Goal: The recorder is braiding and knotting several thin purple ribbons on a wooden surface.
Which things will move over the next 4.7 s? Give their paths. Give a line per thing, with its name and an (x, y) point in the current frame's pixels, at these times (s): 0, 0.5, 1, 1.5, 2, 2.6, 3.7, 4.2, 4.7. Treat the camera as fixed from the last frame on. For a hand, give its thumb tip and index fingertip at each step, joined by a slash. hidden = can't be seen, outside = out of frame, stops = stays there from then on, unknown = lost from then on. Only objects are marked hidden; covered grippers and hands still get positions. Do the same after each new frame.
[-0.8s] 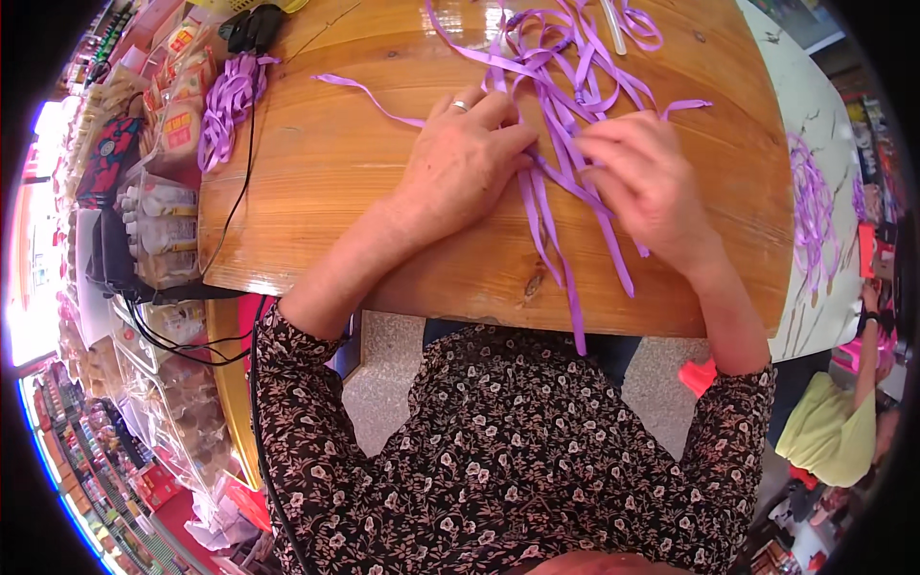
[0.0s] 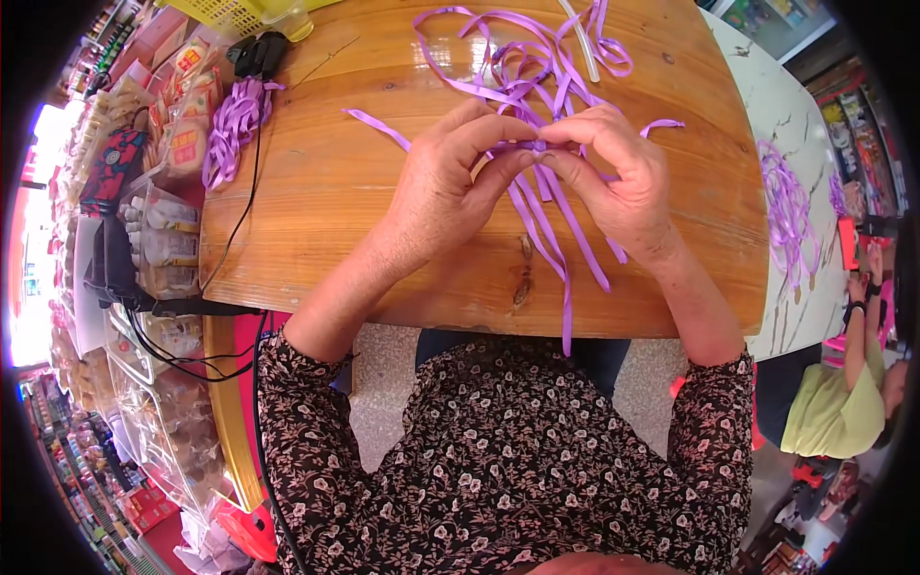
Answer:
thin purple ribbon with clasp ends: (536, 147) (542, 133) (538, 92) (534, 83) (580, 200) (592, 201) (613, 196) (607, 198) (651, 196)
left hand: (523, 156)/(523, 140) (487, 135)/(488, 126) (272, 131)/(272, 125) (223, 136)/(236, 118) (377, 95)/(378, 75) (541, 157)/(550, 137) (604, 181)/(605, 147) (606, 173)/(603, 158) (597, 184)/(604, 164)
right hand: (553, 155)/(551, 133) (607, 141)/(602, 130) (779, 163)/(780, 150) (800, 175)/(795, 157) (812, 175)/(813, 157) (638, 158)/(623, 130) (629, 167)/(627, 143) (627, 169)/(619, 153) (620, 174)/(620, 154)

